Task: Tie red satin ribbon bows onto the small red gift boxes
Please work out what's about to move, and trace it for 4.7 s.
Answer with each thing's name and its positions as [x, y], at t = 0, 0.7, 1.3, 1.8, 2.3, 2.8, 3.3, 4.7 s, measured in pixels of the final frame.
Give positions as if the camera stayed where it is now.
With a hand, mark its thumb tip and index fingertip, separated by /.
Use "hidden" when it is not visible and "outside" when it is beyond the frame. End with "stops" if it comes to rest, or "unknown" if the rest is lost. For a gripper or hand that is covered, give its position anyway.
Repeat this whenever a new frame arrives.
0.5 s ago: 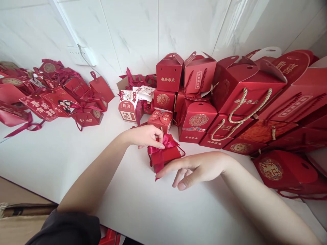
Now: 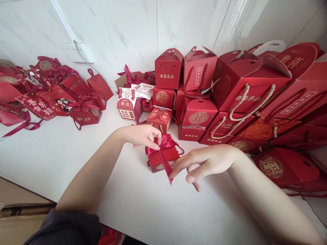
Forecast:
left hand: [160, 150]/[157, 146] [157, 153]/[157, 145] [161, 152]/[157, 146] [163, 148]/[158, 148] [168, 145]/[169, 142] [168, 155]/[166, 143] [167, 155]/[166, 144] [172, 156]/[165, 145]
right hand: [187, 183]/[171, 183] [175, 141]/[178, 146] [181, 159]/[185, 158] [185, 163]/[190, 161] [189, 139]/[186, 139] [179, 144]/[186, 148] stops

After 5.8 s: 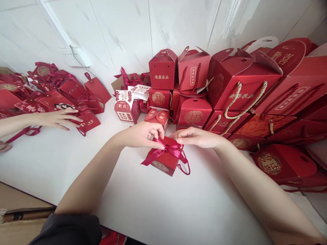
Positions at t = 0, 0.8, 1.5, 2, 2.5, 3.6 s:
left hand: [166, 149]/[162, 142] [166, 146]/[164, 147] [166, 148]/[164, 148] [162, 137]/[163, 139] [158, 159]/[166, 145] [158, 162]/[167, 145]
right hand: [178, 142]/[181, 148] [182, 156]/[191, 160] [188, 163]/[192, 160] [188, 163]/[191, 160] [180, 145]/[179, 145] [181, 152]/[185, 153]

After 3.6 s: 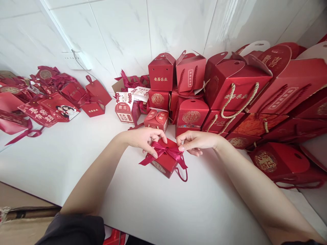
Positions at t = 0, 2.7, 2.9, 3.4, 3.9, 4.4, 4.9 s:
small red gift box with satin bow: [166, 159] [72, 120] stops
small red gift box with white label and rope handle: hidden [160, 140] [160, 142] [161, 149] [161, 154] [162, 153] [164, 152]
left hand: [158, 160]/[166, 144] [153, 139]/[161, 135] [158, 138]/[162, 126] [153, 127]/[165, 118] [157, 132]/[168, 139] [145, 116]/[149, 115] [151, 113]/[148, 112]
right hand: [180, 151]/[184, 151] [219, 158]/[206, 154] [183, 146]/[178, 145] [178, 147]/[167, 147] [167, 165]/[166, 165] [172, 150]/[165, 152] [192, 148]/[192, 152]

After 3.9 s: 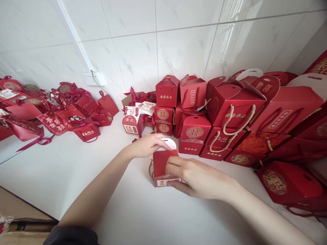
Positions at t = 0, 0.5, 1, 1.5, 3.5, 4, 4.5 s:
small red gift box with white label and rope handle: [166, 167] [168, 166] [173, 167] stops
long red satin ribbon: hidden [149, 131] [149, 131] [148, 136] [163, 132] [175, 136] [180, 160]
left hand: [163, 145]/[173, 152] [152, 128]/[155, 128] [157, 126]/[154, 124] [156, 127]/[153, 124] [165, 130]/[166, 136] [168, 133]/[165, 145] [179, 152]/[178, 155]
right hand: [172, 179]/[172, 179] [177, 163]/[170, 165] [198, 162]/[198, 167] [208, 155]/[202, 155] [267, 183]/[236, 181] [202, 143]/[212, 145] [205, 133]/[190, 135]

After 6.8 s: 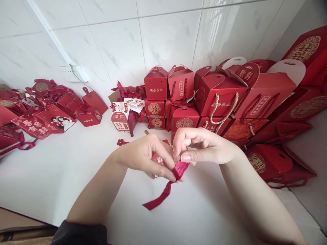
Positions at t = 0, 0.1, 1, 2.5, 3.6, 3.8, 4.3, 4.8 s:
long red satin ribbon: [176, 174] [178, 176] [164, 126] [166, 156] [161, 132] [171, 137] [203, 152] [194, 147]
left hand: [177, 186]/[183, 183] [176, 192]/[182, 189] [164, 131]/[174, 112] [150, 116]/[159, 105] [174, 142]/[173, 111] [178, 158]/[186, 134] [164, 152]/[162, 154] [168, 166]/[168, 146]
right hand: [182, 158]/[180, 156] [183, 158]/[182, 157] [170, 132]/[169, 142] [195, 237]/[190, 235] [170, 130]/[164, 134] [180, 125]/[174, 128] [207, 112]/[213, 106] [184, 133]/[184, 136]

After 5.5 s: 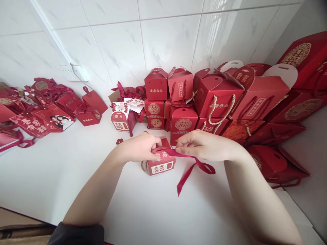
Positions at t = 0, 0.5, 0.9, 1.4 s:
long red satin ribbon: [196, 162] [193, 166] [192, 166] [188, 167]
left hand: [160, 159]/[157, 155] [161, 152]/[169, 145] [161, 150]/[171, 147] [163, 139]/[161, 143]
right hand: [179, 151]/[192, 157] [178, 148]/[186, 155] [176, 146]/[186, 154] [169, 137]/[170, 140]

